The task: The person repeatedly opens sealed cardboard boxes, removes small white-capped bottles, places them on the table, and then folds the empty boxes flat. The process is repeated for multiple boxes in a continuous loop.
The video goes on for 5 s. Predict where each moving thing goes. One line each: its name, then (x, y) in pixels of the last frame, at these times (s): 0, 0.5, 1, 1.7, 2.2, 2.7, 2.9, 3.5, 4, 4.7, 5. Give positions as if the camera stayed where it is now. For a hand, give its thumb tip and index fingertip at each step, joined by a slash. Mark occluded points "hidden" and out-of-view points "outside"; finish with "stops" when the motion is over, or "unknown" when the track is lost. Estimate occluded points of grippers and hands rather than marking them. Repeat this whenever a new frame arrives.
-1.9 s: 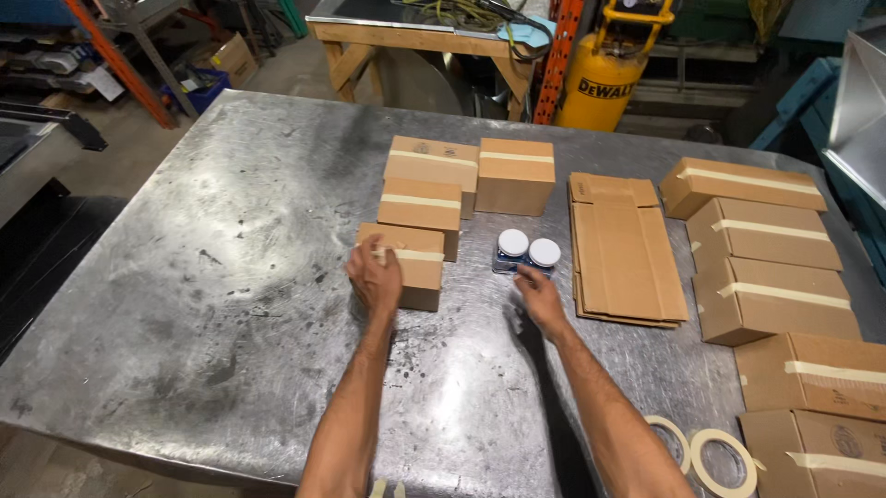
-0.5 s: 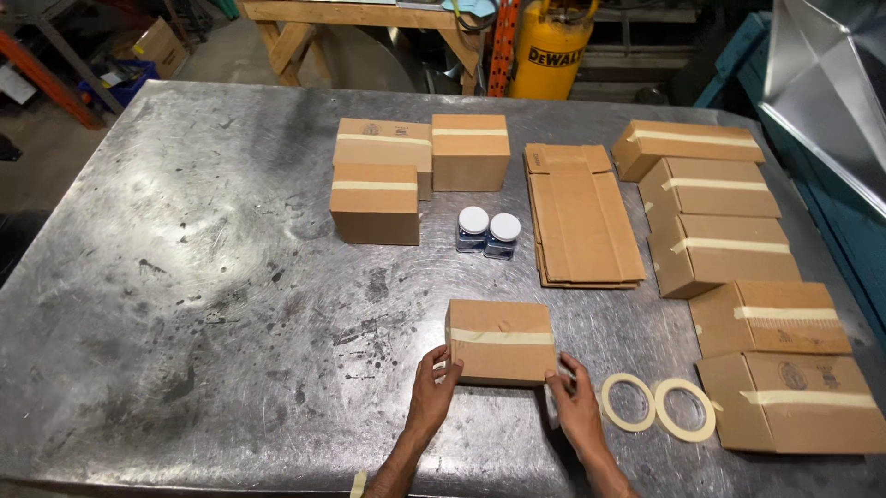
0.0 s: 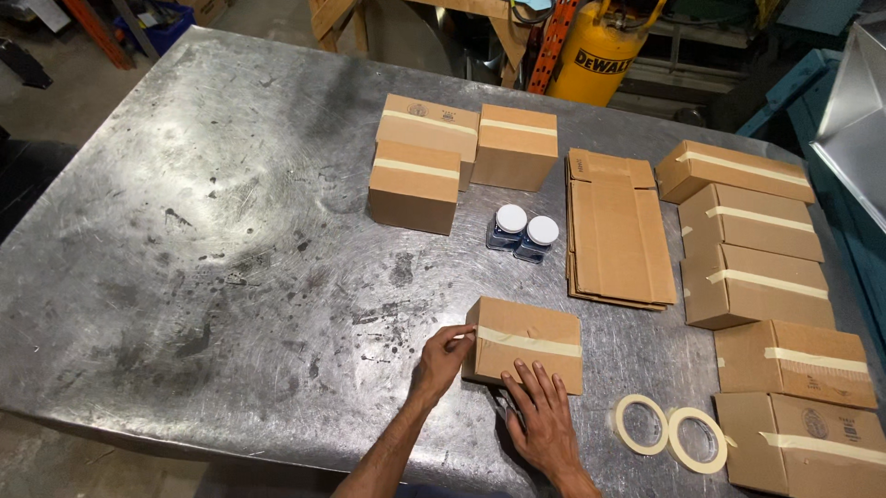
strip of masking tape: (527, 343) (529, 341) (541, 339) (555, 347) (567, 349) (661, 312) (684, 264) (541, 252) (447, 340) outside outside
left hand: (471, 337)/(476, 326) (469, 329)/(469, 332) (464, 331)/(473, 309) (465, 321)/(482, 329) (485, 321)/(504, 324) (614, 263)/(618, 266) (615, 221)/(629, 224) (481, 223)/(489, 212) (395, 307)/(403, 306) (337, 493)/(344, 475) (343, 469)/(351, 475)

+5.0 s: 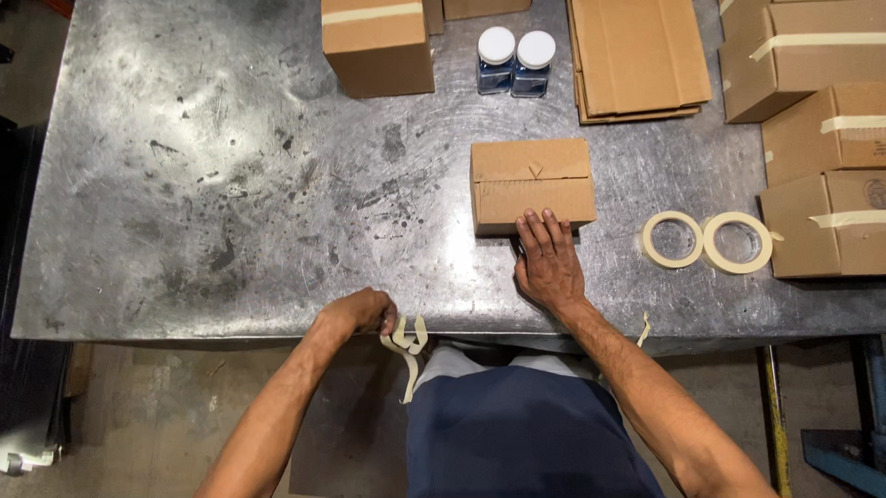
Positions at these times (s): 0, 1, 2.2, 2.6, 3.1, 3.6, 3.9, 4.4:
small cardboard box: (533, 187) (532, 185) (527, 190) (535, 192) (528, 193) (519, 201) (514, 210) (513, 208)
blue bottle with white cap: hidden hidden (550, 162) (550, 162) (550, 162) (550, 162) (550, 162) (550, 206)
strip of masking tape: (410, 364) (413, 351) hidden (423, 325) (423, 325) (423, 325) (423, 325) hidden
left hand: (380, 332)/(390, 336) (402, 325)/(390, 299) (510, 195)/(492, 147) (448, 207)/(437, 157) (513, 258)/(511, 235) (495, 243)/(489, 238) (501, 238)/(490, 238) (525, 242)/(545, 205)
right hand: (523, 254)/(515, 218) (522, 255)/(515, 222) (543, 210)/(570, 155) (616, 206)/(648, 168) (592, 171)/(580, 132) (576, 168)/(560, 150) (568, 167)/(551, 155) (568, 164)/(550, 150)

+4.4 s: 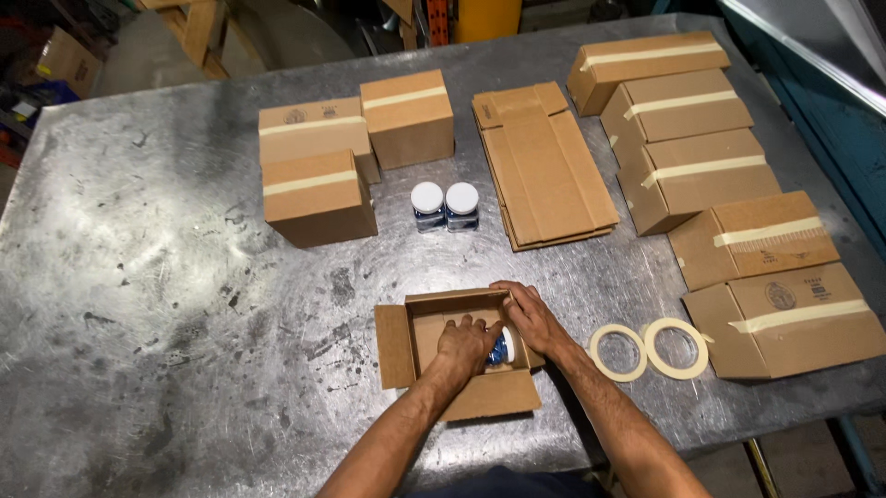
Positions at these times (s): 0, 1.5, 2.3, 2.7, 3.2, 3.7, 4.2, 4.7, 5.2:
small cardboard box: (464, 346) (463, 350) (466, 346) (463, 338) (463, 317) (460, 310) (461, 328) stops
blue bottle with white cap: (497, 347) (477, 345) (433, 253) (432, 190) (441, 152) (447, 169) stops
left hand: (484, 366)/(497, 326) (484, 354)/(463, 310) (440, 282)/(421, 231) (442, 219)/(427, 173) (437, 175)/(439, 127) (447, 183)/(447, 156) (384, 189)/(386, 173) (389, 339)/(395, 322) (386, 339)/(390, 317)
right hand: (508, 299)/(490, 286) (508, 300)/(491, 287) (507, 297)/(490, 288) (510, 297)/(493, 286) (512, 294)/(496, 284) (508, 296)/(494, 283) (512, 294)/(506, 267) (548, 324)/(539, 324) (548, 321)/(544, 308)

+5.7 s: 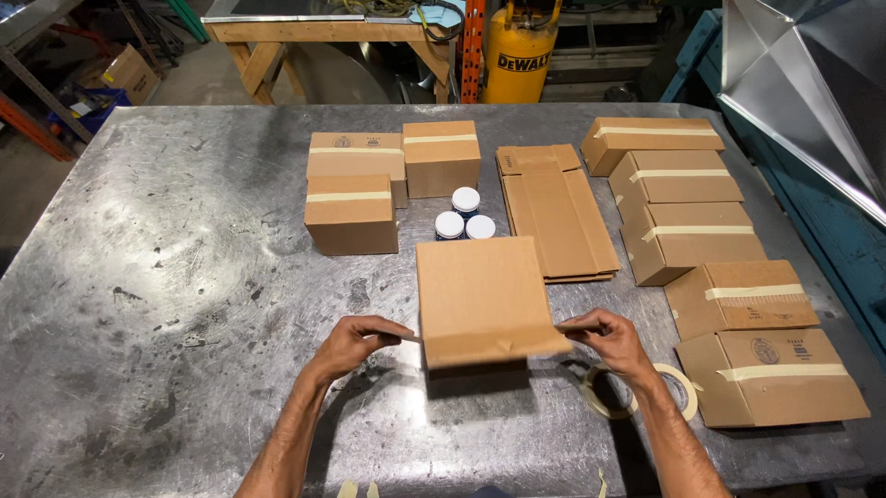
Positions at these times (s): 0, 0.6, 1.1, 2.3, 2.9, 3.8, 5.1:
small cardboard box: (485, 307) (473, 373) (476, 377) (476, 368) (479, 369) (484, 371) (493, 370)
strip of masking tape: hidden (473, 358) (478, 361) (466, 362) (477, 360) (487, 357) (660, 230)
left hand: (397, 341)/(406, 329) (398, 395)/(414, 384) (423, 388)/(424, 385) (438, 395)/(432, 375) (429, 371)/(429, 372) (416, 367)/(422, 364) (591, 205)/(600, 201)
right hand: (573, 334)/(575, 326) (543, 380)/(536, 377) (548, 383)/(530, 377) (534, 389)/(525, 376) (509, 418)/(506, 394) (499, 422)/(490, 401) (501, 411)/(484, 391)

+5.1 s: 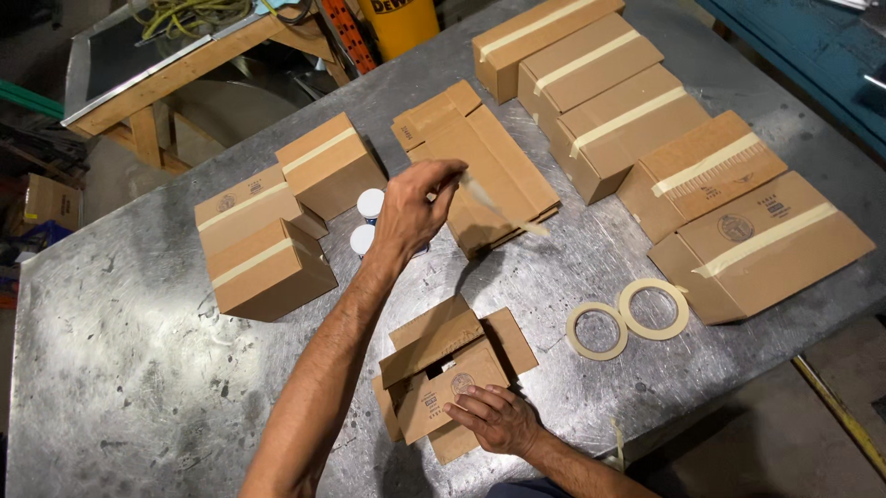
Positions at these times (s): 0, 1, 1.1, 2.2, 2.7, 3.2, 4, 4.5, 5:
strip of masking tape: (498, 210) (260, 485) outside outside outside stops
left hand: (454, 179)/(462, 170) (255, 452)/(259, 451) (264, 489)/(265, 488) outside (362, 480)/(348, 468) (406, 443)/(418, 450) (426, 403)/(405, 372) (382, 410)/(366, 377) (383, 399)/(352, 351)
right hand: (472, 417)/(447, 406) (473, 414)/(443, 406) (473, 415)/(443, 407) (479, 416)/(447, 406) (464, 415)/(449, 391) (520, 387)/(505, 401) (476, 413)/(482, 391) (513, 353)/(511, 316) (504, 349)/(511, 291)

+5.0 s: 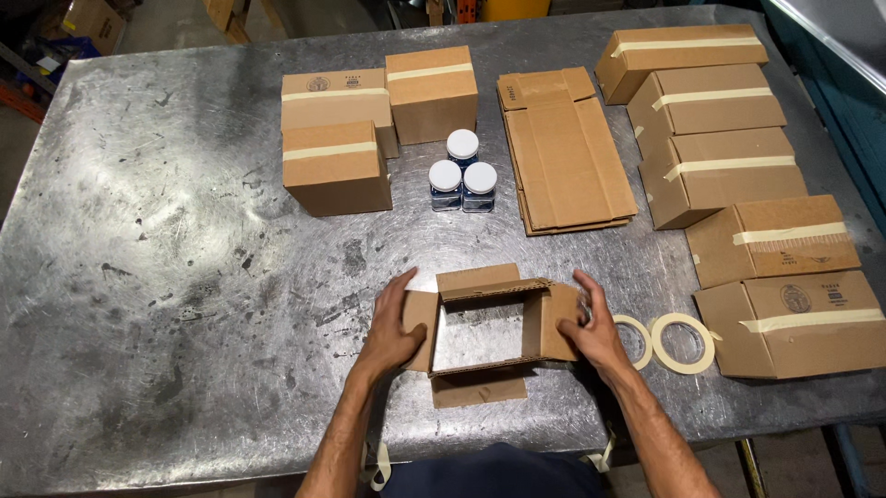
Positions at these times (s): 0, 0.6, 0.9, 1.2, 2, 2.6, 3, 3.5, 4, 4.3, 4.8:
small cardboard box: (487, 329) (489, 317) (487, 317) (487, 317) (481, 268) (477, 324) (489, 330) (484, 326) (485, 325) (485, 325) (487, 333)
left hand: (425, 325)/(409, 271) (440, 272)/(439, 285) (443, 277)/(436, 305) (437, 274)/(430, 302) (393, 338)/(402, 325) (401, 406)/(426, 364) (427, 353)/(435, 342) (485, 350)/(474, 313) (493, 361)/(477, 312) (480, 320)/(460, 282) (476, 321)/(459, 284)
right hand: (555, 325)/(578, 276) (546, 262)/(545, 254) (551, 268)/(547, 264) (556, 266)/(547, 268) (576, 313)/(575, 299) (551, 364)/(537, 346) (589, 371)/(564, 358) (509, 332)/(513, 303) (499, 294)/(499, 265) (495, 288)/(494, 261) (501, 287)/(503, 274)

